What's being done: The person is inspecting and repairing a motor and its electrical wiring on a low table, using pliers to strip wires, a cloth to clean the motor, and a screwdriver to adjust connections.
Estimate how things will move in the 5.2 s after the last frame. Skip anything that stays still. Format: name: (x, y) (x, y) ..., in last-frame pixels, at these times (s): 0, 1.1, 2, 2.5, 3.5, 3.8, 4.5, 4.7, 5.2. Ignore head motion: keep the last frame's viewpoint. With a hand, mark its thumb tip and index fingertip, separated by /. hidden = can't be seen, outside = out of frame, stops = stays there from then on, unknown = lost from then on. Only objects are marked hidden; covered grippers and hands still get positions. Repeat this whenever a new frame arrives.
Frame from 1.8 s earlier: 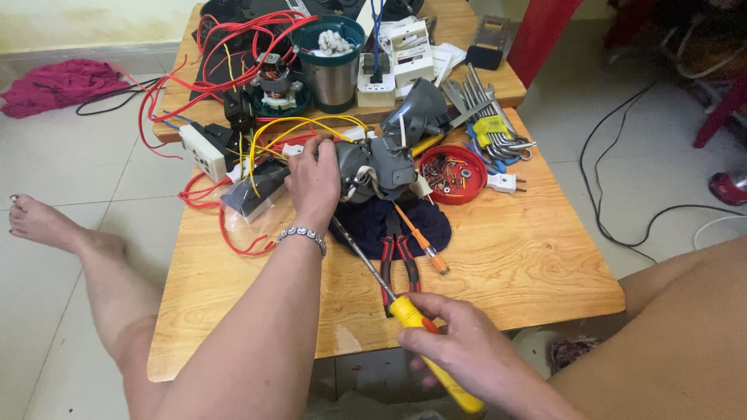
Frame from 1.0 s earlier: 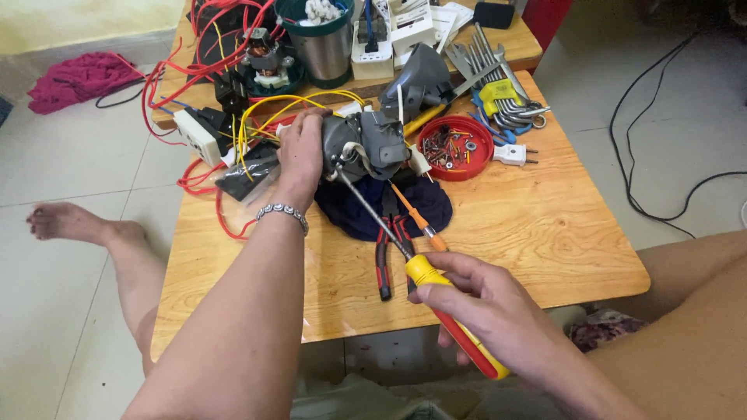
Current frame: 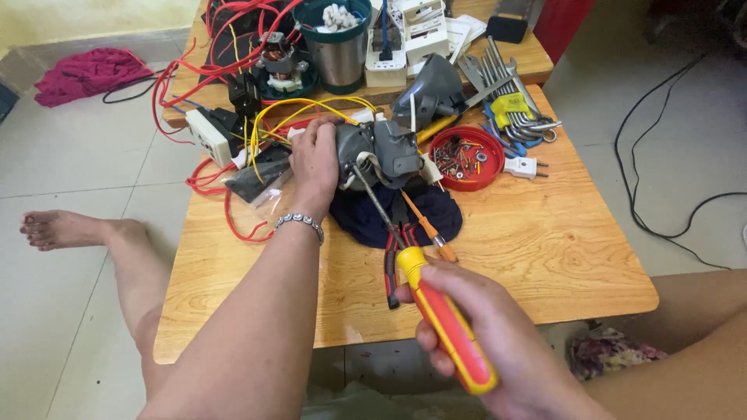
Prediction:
grey electric fan motor: (368, 154) (366, 155) (371, 146) (368, 133) (369, 130) (370, 132) stops
large yellow and red screwdriver: (414, 265) (435, 254) (452, 250) (447, 250) (427, 259) (427, 259) (418, 268) (419, 270) (462, 243)
left hand: (328, 127)/(341, 121) (327, 128)/(342, 121) (335, 113)/(333, 111) (329, 101)/(338, 116) (331, 99)/(341, 116) (336, 103)/(347, 119) (330, 101)/(345, 110) stops
right hand: (434, 267)/(405, 281) (435, 281)/(433, 256) (454, 262)/(437, 264) (451, 264)/(435, 275) (430, 274)/(422, 272) (430, 272)/(422, 279) (420, 282)/(414, 289) (422, 284)/(415, 297) (461, 258)/(465, 245)

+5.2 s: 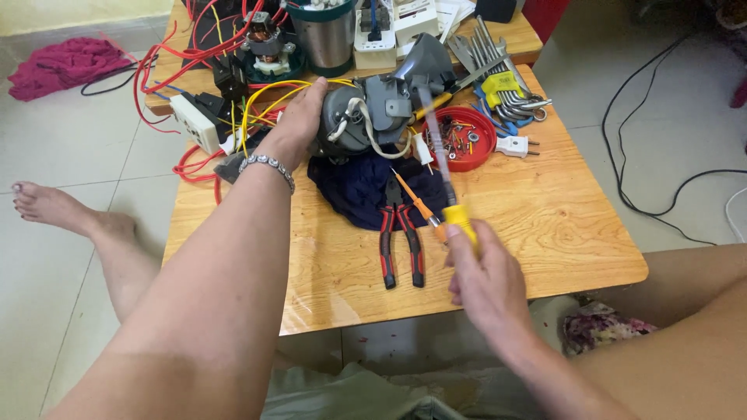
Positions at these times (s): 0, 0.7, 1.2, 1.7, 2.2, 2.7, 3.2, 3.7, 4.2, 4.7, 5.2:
grey electric fan motor: (358, 114) (358, 130) (354, 127) (257, 107) (253, 142) (265, 143) (323, 155) (307, 173) (283, 168) (286, 168) (271, 173)
large yellow and red screwdriver: (456, 217) (476, 200) (457, 182) (462, 171) (454, 174) (456, 180) (454, 187) stops
white plug with yellow wire: (423, 149) (423, 149) (423, 149) (453, 70) (267, 249) (256, 275) (283, 304) (347, 270) (436, 167) hidden hidden
left hand: (318, 81)/(331, 91) (379, 159)/(311, 100) (360, 147)/(310, 105) (231, 136)/(265, 122) (223, 144)/(267, 142) (218, 136)/(287, 140) (274, 173)/(310, 174) (280, 176)/(324, 183) (245, 173)/(322, 162) (247, 206)/(330, 168) (236, 198)/(330, 164)
right hand: (455, 231)/(459, 221) (472, 230)/(494, 206) (456, 213)/(492, 179) (468, 207)/(489, 175) (459, 209)/(475, 182) (462, 196)/(479, 173) (281, 238)/(308, 254) (346, 177)/(352, 199) (434, 131)/(438, 103) (401, 148)/(399, 146) (395, 188)/(391, 177)

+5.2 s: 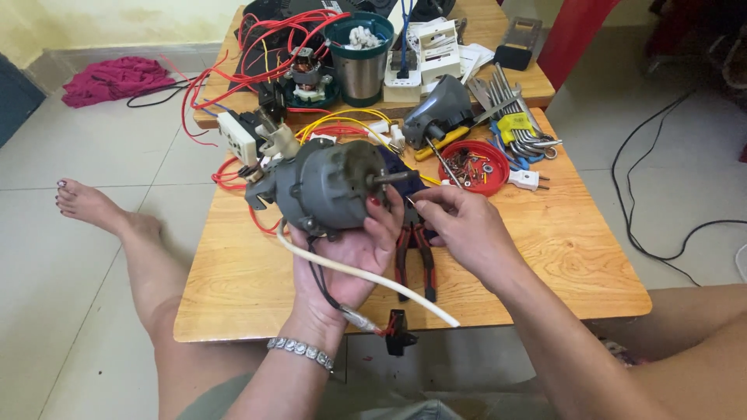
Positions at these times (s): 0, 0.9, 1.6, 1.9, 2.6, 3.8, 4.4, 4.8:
grey electric fan motor: (321, 184) (309, 192) (297, 189) (276, 183) (347, 194) (321, 235) (337, 239) (329, 240)
navy blue cloth: (403, 181) (403, 181) (403, 181) (403, 181) (403, 181) (349, 188) (353, 221) (331, 158)
red and black pliers: (414, 250) (414, 250) (414, 250) (414, 250) (449, 225) (414, 222) stops
small orange tester screwdriver: (413, 205) (413, 205) (413, 205) (426, 217) hidden hidden (502, 231) (502, 231)
left hand: (289, 203)/(370, 182) (280, 217)/(349, 191) (254, 212)/(340, 184) (238, 182)/(278, 184) (345, 204)/(301, 182) (290, 215)/(266, 184) (339, 223)/(326, 182) (339, 218)/(288, 213)
right hand: (423, 209)/(420, 199) (415, 228)/(412, 217) (421, 231)/(418, 221) (419, 230)/(437, 233) (457, 230)/(469, 229) (405, 177)/(401, 175) (364, 187)/(362, 188) (377, 122)/(383, 112)

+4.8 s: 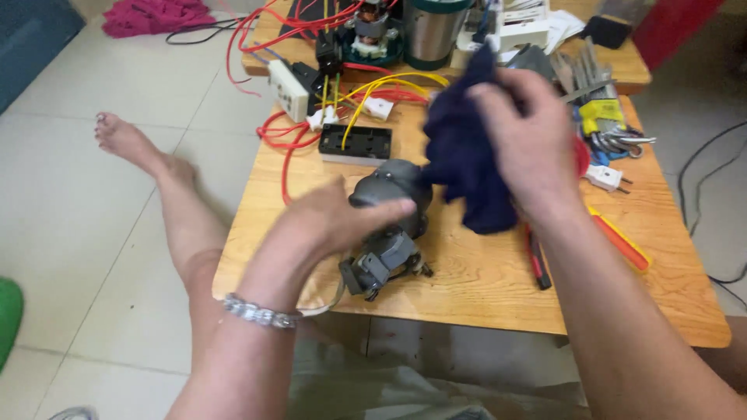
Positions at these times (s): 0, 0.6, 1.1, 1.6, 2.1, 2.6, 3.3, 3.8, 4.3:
grey electric fan motor: (388, 224) (396, 218) (397, 222) (427, 211) (420, 248) (408, 234) (414, 230) (388, 230) (372, 227)
navy blue cloth: (469, 152) (483, 197) (462, 193) (520, 232) (512, 253) (499, 244) (509, 219) (494, 237) (435, 232)
left hand: (406, 204)/(342, 187) (418, 221)/(387, 181) (438, 204)/(386, 168) (452, 257)/(457, 145) (442, 284)/(411, 186) (427, 269)/(405, 172) (431, 272)/(412, 170) (424, 264)/(314, 205) (417, 252)/(346, 194)
right hand: (472, 95)/(478, 82) (475, 156)/(477, 146) (443, 150)/(447, 149) (516, 170)/(500, 179) (474, 210)/(479, 206) (465, 217)/(465, 200) (482, 183)/(489, 176) (451, 190)/(454, 170) (388, 193)/(410, 184)

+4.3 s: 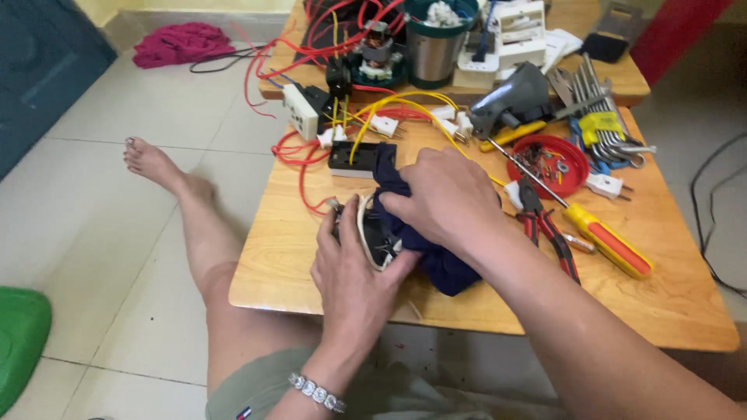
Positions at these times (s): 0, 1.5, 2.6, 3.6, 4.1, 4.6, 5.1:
grey electric fan motor: (376, 231) (428, 235) (335, 207) (181, 201) (125, 136) (283, 138) (281, 146)
navy blue cloth: (430, 228) (516, 246) (462, 244) (402, 265) (284, 248) (422, 227) (366, 289)
left hand: (418, 255)/(352, 200) (461, 278)/(429, 182) (357, 214)/(307, 171) (119, 216)/(178, 187) (22, 156)/(133, 116) (214, 138)/(297, 122) (218, 148)/(280, 145)
right hand: (391, 199)/(411, 191) (534, 187)/(518, 192) (441, 225)/(471, 202) (400, 262)/(417, 216) (279, 215)/(267, 201) (436, 227)/(436, 183) (369, 270)/(351, 240)

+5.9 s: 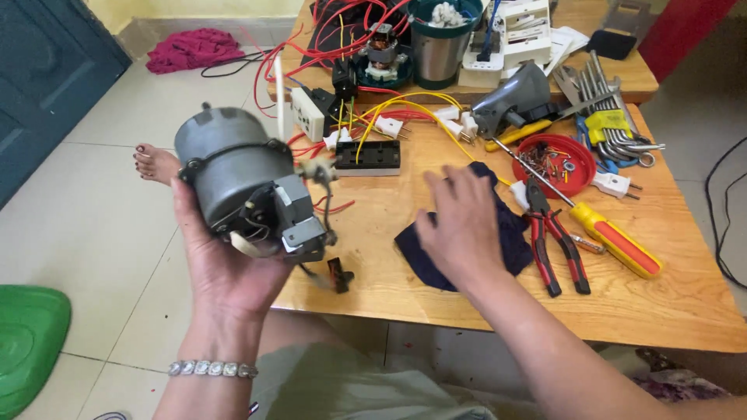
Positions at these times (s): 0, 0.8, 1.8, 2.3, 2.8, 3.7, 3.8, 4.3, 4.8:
grey electric fan motor: (245, 184) (261, 195) (345, 208) (353, 208) (356, 207) (353, 207) (355, 208) (472, 183) (732, 188)
black and white socket box: (368, 157) (368, 157) (387, 157) stops
left hand: (178, 182)/(252, 162) (244, 157)/(212, 161) (329, 167)/(295, 171) (327, 185)/(307, 205) (306, 186)/(302, 220) (320, 191)/(318, 198) (324, 191)/(318, 192) (471, 143)/(435, 132) outside/(707, 133)
right hand: (420, 213)/(429, 173) (395, 232)/(400, 208) (397, 233)/(401, 210) (399, 235)/(401, 210) (403, 235)/(404, 211) (332, 192)/(367, 191) (339, 193)/(367, 191) (489, 154)/(481, 162) outside/(717, 180)

